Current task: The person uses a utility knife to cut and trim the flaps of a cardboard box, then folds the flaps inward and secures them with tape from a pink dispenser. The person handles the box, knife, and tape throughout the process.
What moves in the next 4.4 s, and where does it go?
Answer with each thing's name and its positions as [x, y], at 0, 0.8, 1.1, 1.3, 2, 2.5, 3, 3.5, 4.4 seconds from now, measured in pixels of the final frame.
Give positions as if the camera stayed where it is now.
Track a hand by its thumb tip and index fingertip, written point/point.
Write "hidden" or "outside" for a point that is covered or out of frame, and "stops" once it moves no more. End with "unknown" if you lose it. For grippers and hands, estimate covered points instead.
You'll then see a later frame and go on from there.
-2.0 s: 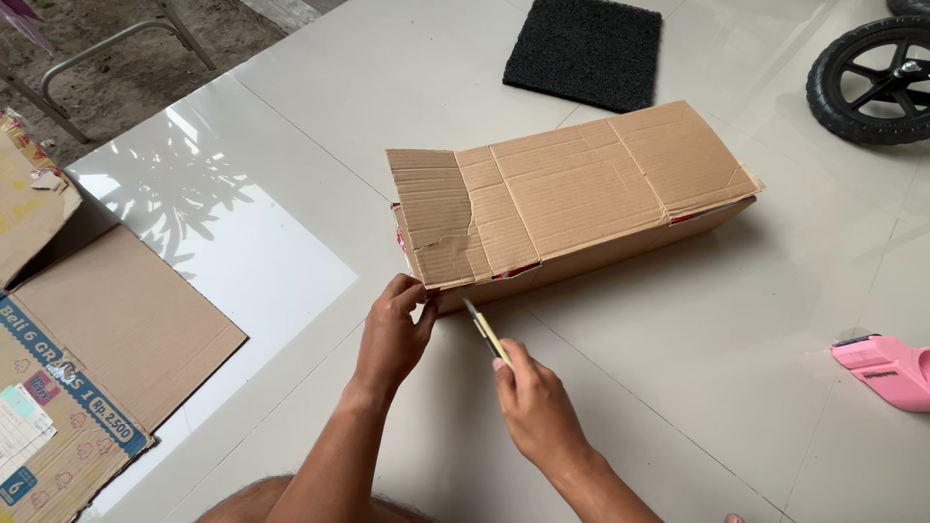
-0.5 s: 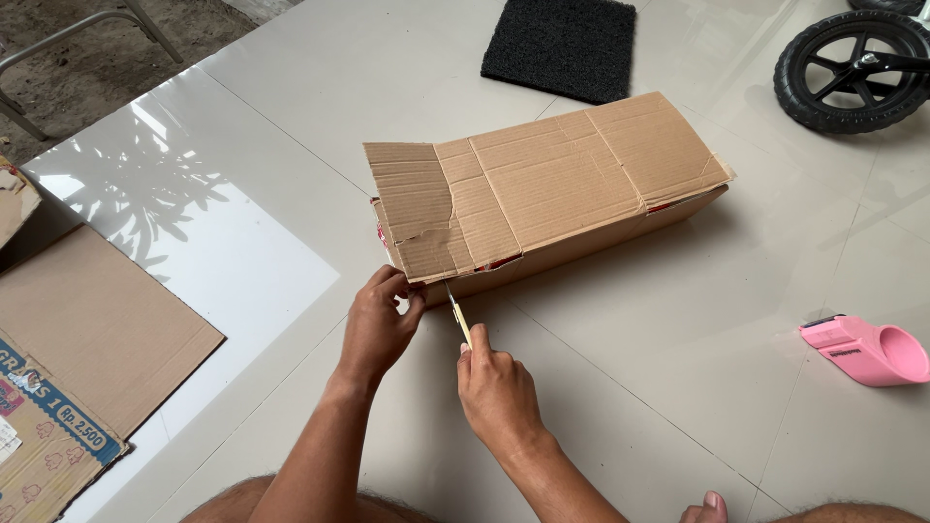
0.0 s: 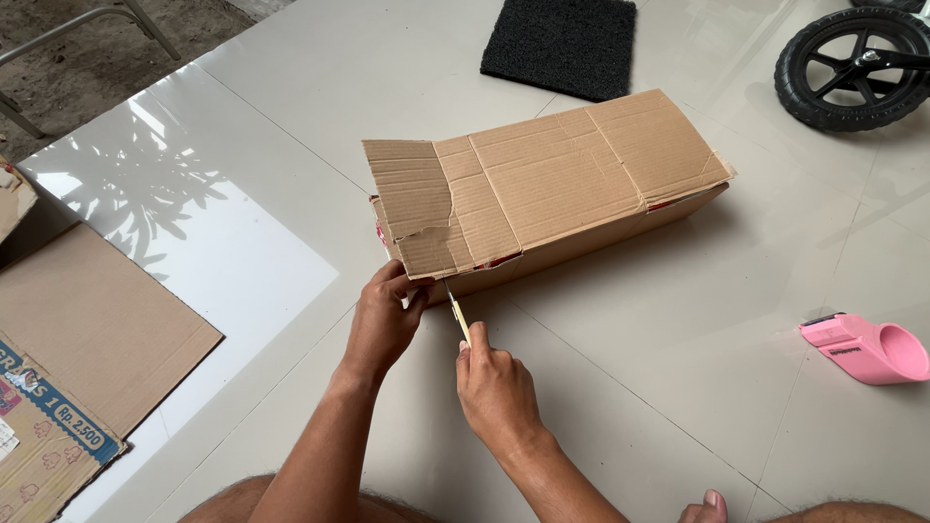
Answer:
right hand: [463, 350]/[468, 353] [464, 349]/[470, 350] [463, 349]/[469, 350] [462, 350]/[469, 351] [463, 349]/[469, 354] [465, 346]/[471, 349] [461, 344]/[468, 345] [457, 341]/[465, 340] [455, 329]/[467, 326]

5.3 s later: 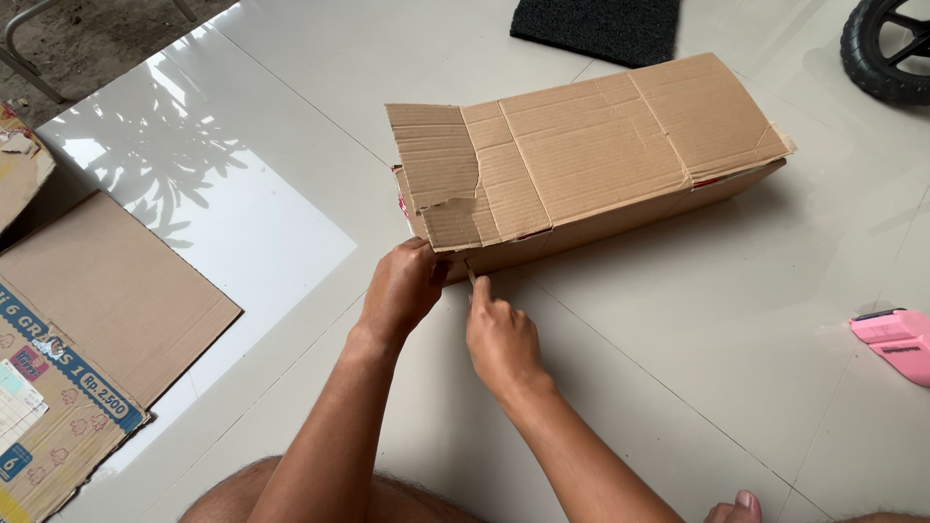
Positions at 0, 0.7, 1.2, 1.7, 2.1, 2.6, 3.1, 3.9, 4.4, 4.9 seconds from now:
long brown cardboard box with orange shoebox inside: [584, 164] [586, 163] [587, 167] [588, 165] [586, 165] [585, 170] [583, 175] [575, 182] [581, 188] [655, 174]
yellow utility knife: [472, 278] [470, 288] [471, 296] [475, 306] [469, 299] [468, 301] [470, 308] [612, 364] [660, 228] [687, 187]
small cardboard offcut: hidden hidden hidden hidden hidden hidden hidden [448, 288] [521, 371] hidden
left hand: [443, 262]/[444, 260] [437, 269]/[439, 270] [438, 271]/[439, 266] [434, 274]/[440, 255] [426, 278]/[440, 232] [428, 279]/[439, 231] [429, 280]/[433, 242] [437, 282]/[433, 264] [515, 366]/[492, 323] [496, 315]/[483, 293]
right hand: [478, 304]/[487, 290] [473, 313]/[483, 301] [470, 315]/[481, 318] [472, 325]/[481, 328] [469, 319]/[481, 308] [484, 337]/[485, 306] [484, 348]/[484, 319] [604, 340]/[599, 354] [608, 217]/[643, 234] [647, 213]/[689, 219]

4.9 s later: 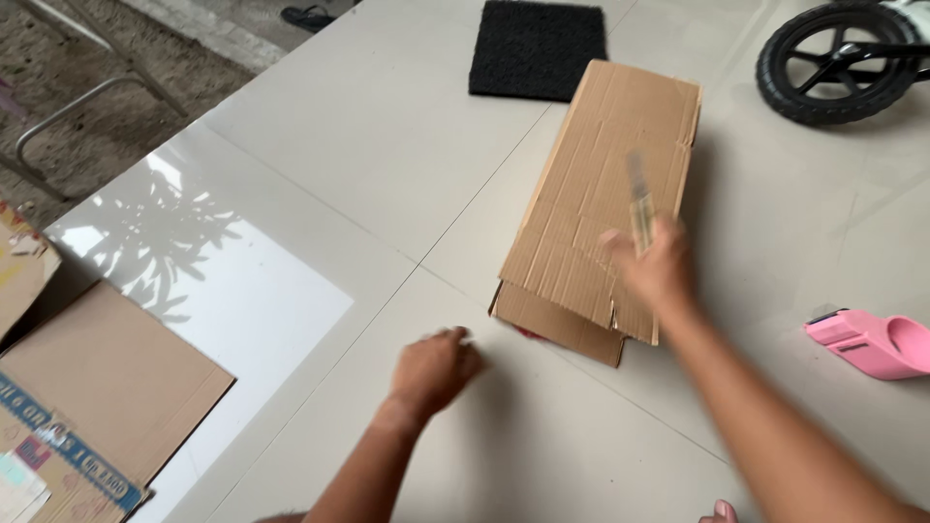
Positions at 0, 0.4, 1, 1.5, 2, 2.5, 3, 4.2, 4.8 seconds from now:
long brown cardboard box with orange shoebox inside: [610, 206] [583, 215] [450, 224] [445, 232] [447, 216] [453, 215] [443, 224] stops
yellow utility knife: [641, 215] [658, 353] [658, 320] [595, 255] [661, 317] [655, 340] [627, 327] [617, 322] [613, 317]
left hand: [477, 358]/[464, 336] [482, 289]/[514, 262] [603, 282]/[579, 253] [580, 263]/[594, 203] [623, 256]/[648, 188] [588, 287]/[591, 280] [581, 279]/[596, 259] [581, 282]/[586, 282] [578, 282]/[588, 286]
right hand: [608, 242]/[648, 245] [612, 332]/[644, 329] [666, 299]/[651, 295] [595, 255]/[575, 250] [626, 311]/[635, 312] [646, 351]/[634, 354] [624, 344]/[631, 340] [615, 345]/[622, 345] [611, 338]/[616, 345]

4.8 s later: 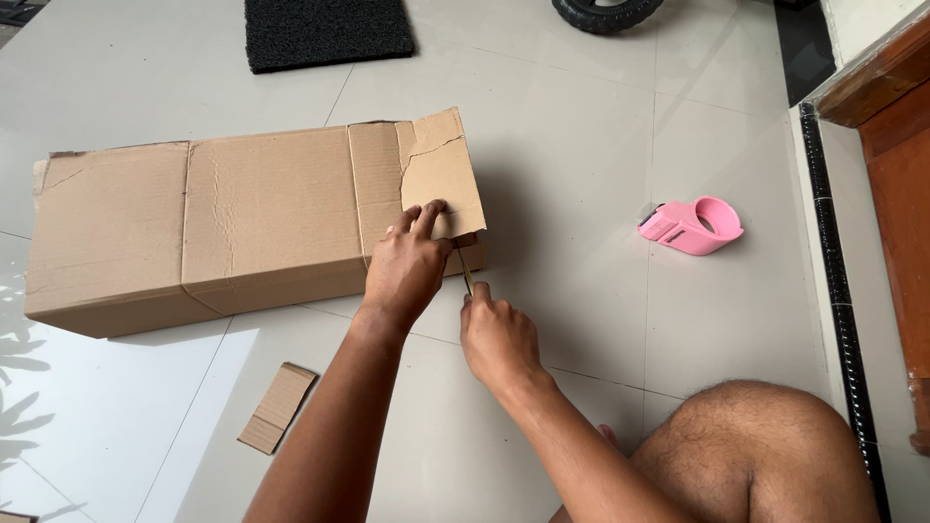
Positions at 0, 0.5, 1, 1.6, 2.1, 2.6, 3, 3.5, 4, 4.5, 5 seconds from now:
left hand: [428, 253]/[440, 254] [429, 252]/[440, 249] [433, 255]/[439, 257] [433, 250]/[443, 246] [433, 244]/[443, 244] [436, 248]/[442, 256] [464, 248]/[452, 217] [460, 244]/[459, 249] stops
right hand: [469, 302]/[478, 306] [468, 298]/[478, 306] [470, 305]/[481, 302] [481, 309]/[481, 313] [480, 313]/[481, 315] [469, 294]/[477, 309] [469, 292]/[475, 305] [470, 299]/[479, 311] [469, 299]/[478, 310] [462, 295]/[472, 305] [461, 283]/[470, 293]

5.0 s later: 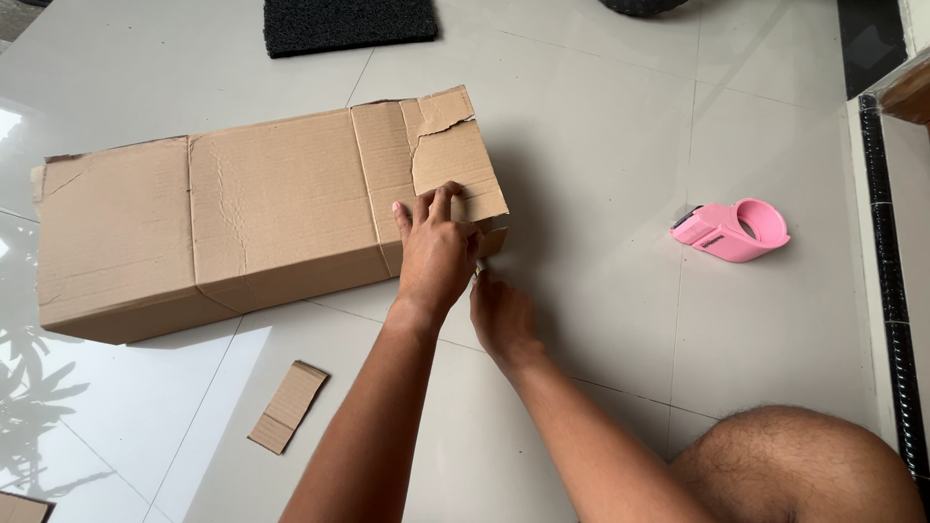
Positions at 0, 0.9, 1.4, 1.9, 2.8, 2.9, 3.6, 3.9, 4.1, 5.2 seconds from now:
long brown cardboard box with orange shoebox inside: [272, 216] [272, 226] [269, 213] [264, 205] [264, 205] [264, 205] [290, 210] [290, 204] [280, 184] [338, 195]
yellow utility knife: [481, 270] [482, 273] [483, 267] [533, 298] [555, 271] stops
small cardboard offcut: hidden hidden hidden [375, 274] [297, 378] [290, 395] stops
left hand: [472, 242]/[475, 247] [485, 243]/[470, 226] [476, 214]/[469, 203] [350, 252]/[350, 242] [312, 385]/[275, 346] [331, 364]/[282, 320] [372, 342]/[317, 250] [382, 321]/[319, 253] [378, 285]/[327, 236] [369, 341]/[331, 238]
right hand: [475, 283]/[485, 293] [480, 294]/[481, 286] [490, 307]/[494, 303] [529, 277]/[524, 296] [518, 272]/[546, 235] [483, 250]/[507, 213] [481, 230]/[485, 193] [460, 210]/[450, 202] [449, 220]/[449, 206] [473, 211]/[464, 194]

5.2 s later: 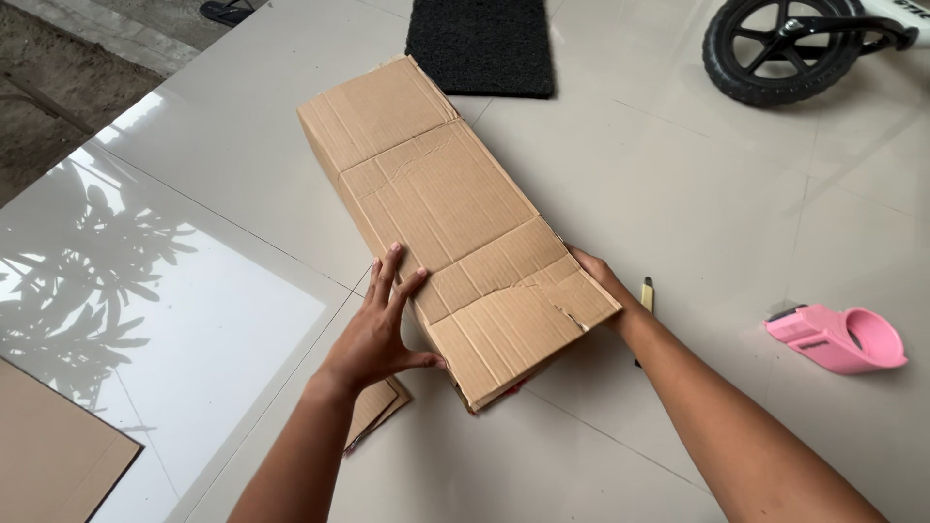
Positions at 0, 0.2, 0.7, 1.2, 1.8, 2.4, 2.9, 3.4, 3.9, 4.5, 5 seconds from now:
long brown cardboard box with orange shoebox inside: [448, 230] [454, 229] [466, 224] [496, 241] [537, 258] [533, 250] [517, 268] [504, 256] [513, 241] [514, 245] [505, 238]
left hand: [446, 373]/[432, 268] [442, 360]/[427, 266] [424, 333]/[372, 208] [350, 266]/[347, 182] [400, 276]/[374, 193] [414, 312]/[382, 223] [414, 302]/[362, 234] [429, 257]/[363, 183] [422, 245]/[366, 169] [433, 269]/[377, 148] [429, 318]/[422, 277]
right hand: [562, 262]/[553, 244] [569, 270]/[556, 256] [575, 271]/[567, 221] [569, 234]/[606, 172] [585, 277]/[626, 193] [562, 275]/[616, 188] [578, 263]/[615, 176] [552, 262]/[606, 183] [564, 240]/[618, 172] [572, 244]/[621, 180] [562, 242]/[619, 150]

